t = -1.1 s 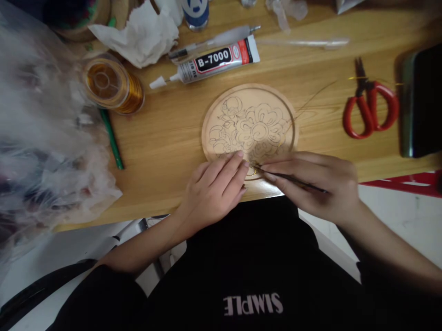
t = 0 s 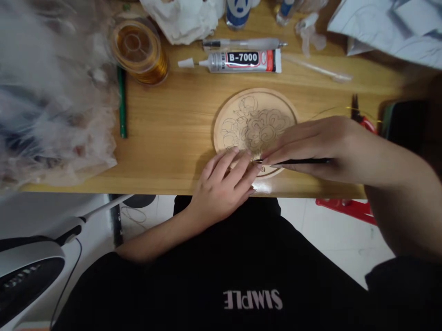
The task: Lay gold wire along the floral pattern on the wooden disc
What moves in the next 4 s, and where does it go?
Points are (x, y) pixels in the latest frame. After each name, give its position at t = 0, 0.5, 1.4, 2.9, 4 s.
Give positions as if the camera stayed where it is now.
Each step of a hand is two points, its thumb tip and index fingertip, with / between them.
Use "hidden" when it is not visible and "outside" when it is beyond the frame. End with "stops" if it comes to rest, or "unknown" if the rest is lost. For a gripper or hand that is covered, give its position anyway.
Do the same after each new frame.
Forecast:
black tweezers: (296, 162) (289, 161) (287, 155) (288, 155) (307, 161)
right hand: (282, 166)/(264, 171) (278, 165)/(264, 168) (273, 165)/(258, 169) (269, 164)/(262, 166) (285, 162)/(279, 156)

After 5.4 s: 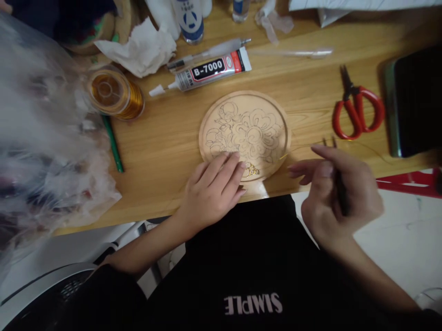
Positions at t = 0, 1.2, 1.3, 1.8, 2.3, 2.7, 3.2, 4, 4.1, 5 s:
black tweezers: (338, 179) (310, 130) (306, 126) (297, 112) (306, 138) (312, 155) (344, 173) (296, 190) (294, 190) (296, 184)
strand of gold wire: (290, 153) (281, 121) (278, 125) (280, 88) (275, 134) (271, 161) (279, 114) (279, 113) (279, 114) (276, 122)
wooden disc with floral pattern: (245, 136) (245, 136) (245, 136) (245, 136) (246, 136) (246, 139) (257, 140) (255, 136) stops
left hand: (243, 185)/(243, 165) (242, 183)/(243, 167) (242, 182)/(243, 166) (239, 182)/(243, 166) (235, 183)/(242, 160) (236, 183)/(240, 145) (248, 181)/(250, 157) (251, 185)/(257, 167) (252, 184)/(255, 166) (255, 184)/(255, 164)
right hand: (310, 170)/(312, 145) (272, 140)/(286, 117) (270, 137)/(281, 113) (260, 132)/(271, 106) unknown

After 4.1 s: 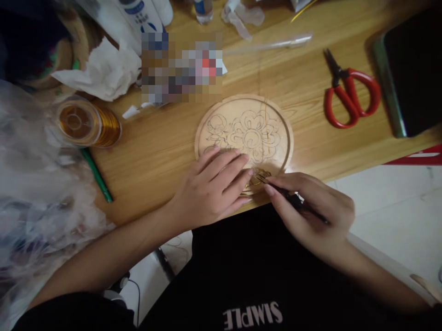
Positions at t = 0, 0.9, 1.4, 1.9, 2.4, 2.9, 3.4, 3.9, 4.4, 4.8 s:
black tweezers: (293, 199) (295, 191) (293, 190) (305, 196) (295, 197) stops
strand of gold wire: (263, 118) (263, 126) (263, 119) (262, 118) (262, 123) (262, 128) (261, 129) (261, 129) (245, 124) (226, 140)
right hand: (267, 194)/(267, 182) (271, 189)/(265, 187) (277, 185)/(269, 186) (275, 190)/(272, 192) (270, 189)/(271, 185) (269, 188)/(272, 183) (269, 186)/(272, 183) (267, 186)/(270, 183) (267, 188)/(266, 185) (268, 188)/(267, 190)

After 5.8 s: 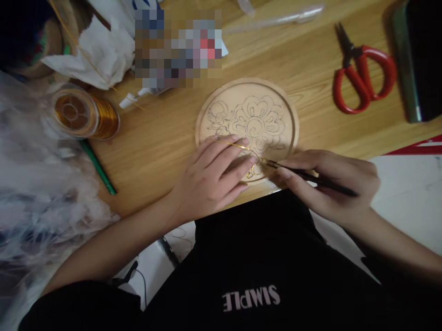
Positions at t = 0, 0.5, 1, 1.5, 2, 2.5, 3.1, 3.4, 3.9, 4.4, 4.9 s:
black tweezers: (309, 177) (301, 183) (297, 187) (300, 187) (314, 172) (328, 168) (286, 148) (285, 144) (311, 166) (310, 175) (286, 192)
strand of gold wire: (235, 144) (236, 144) (229, 145) (225, 147) (224, 150) (222, 148) (225, 138) (212, 119) (207, 118) stops
right hand: (280, 174)/(279, 166) (275, 174)/(272, 171) (273, 179)/(268, 174) (272, 179)/(269, 181) (284, 172)/(284, 164) (288, 168)/(288, 154) (259, 151)/(254, 151) (257, 147)/(255, 147) (288, 179)/(272, 169) (280, 172)/(273, 165) (267, 181)/(266, 161)

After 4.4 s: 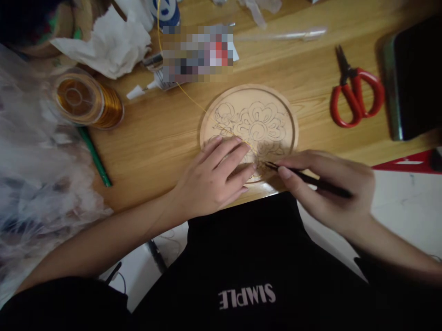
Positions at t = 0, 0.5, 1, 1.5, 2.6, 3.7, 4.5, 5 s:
black tweezers: (308, 179) (285, 194) (281, 195) (279, 192) (299, 192) (326, 209) (300, 174) (336, 167)
strand of gold wire: (213, 119) (212, 118) (211, 119) (223, 137) (230, 146) (229, 142) (238, 130) (231, 121)
right hand: (280, 175)/(275, 168) (266, 183)/(268, 163) (265, 183)/(261, 173) (265, 184)/(260, 192) (277, 186)/(279, 187) (291, 180)/(266, 177) (276, 159)/(260, 161) (294, 180)/(285, 168)

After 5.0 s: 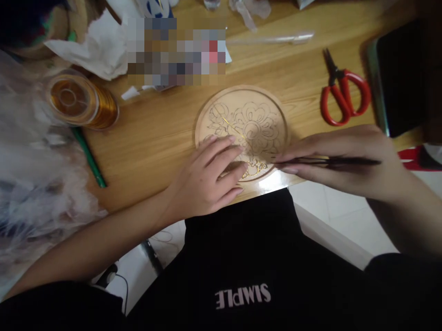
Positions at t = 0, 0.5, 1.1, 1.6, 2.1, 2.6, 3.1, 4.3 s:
black tweezers: (325, 162) (296, 161) (295, 155) (294, 156) (293, 155) (291, 154) (292, 150) (295, 150)
strand of gold wire: (225, 120) (226, 118) (225, 117) (226, 117) (225, 118) (231, 116) (239, 115) (252, 113)
right hand: (286, 175)/(277, 164) (279, 170)/(264, 168) (279, 163)/(268, 167) (279, 164)/(267, 168) (281, 160)/(269, 171) (277, 162)/(270, 170) (277, 160)/(268, 163) (277, 163)/(266, 162)

